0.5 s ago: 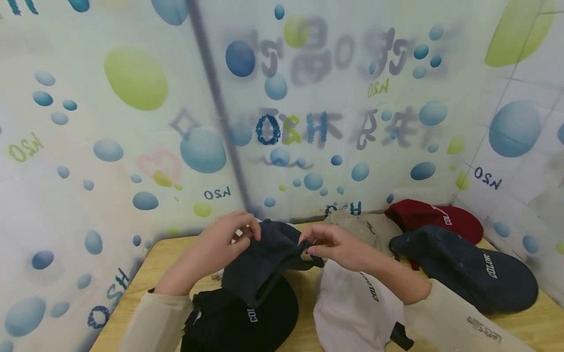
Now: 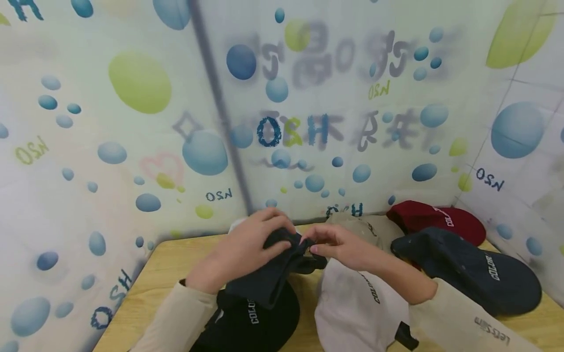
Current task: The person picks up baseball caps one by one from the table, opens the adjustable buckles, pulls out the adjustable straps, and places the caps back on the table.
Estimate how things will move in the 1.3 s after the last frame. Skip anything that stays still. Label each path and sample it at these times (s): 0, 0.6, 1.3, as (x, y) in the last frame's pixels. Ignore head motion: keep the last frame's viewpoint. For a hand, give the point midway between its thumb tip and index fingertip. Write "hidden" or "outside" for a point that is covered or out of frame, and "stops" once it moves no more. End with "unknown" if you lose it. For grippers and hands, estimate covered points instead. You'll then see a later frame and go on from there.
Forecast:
dark gray-blue baseball cap: (270, 268) (278, 253) (259, 260)
left hand: (285, 238) (264, 250) (252, 223)

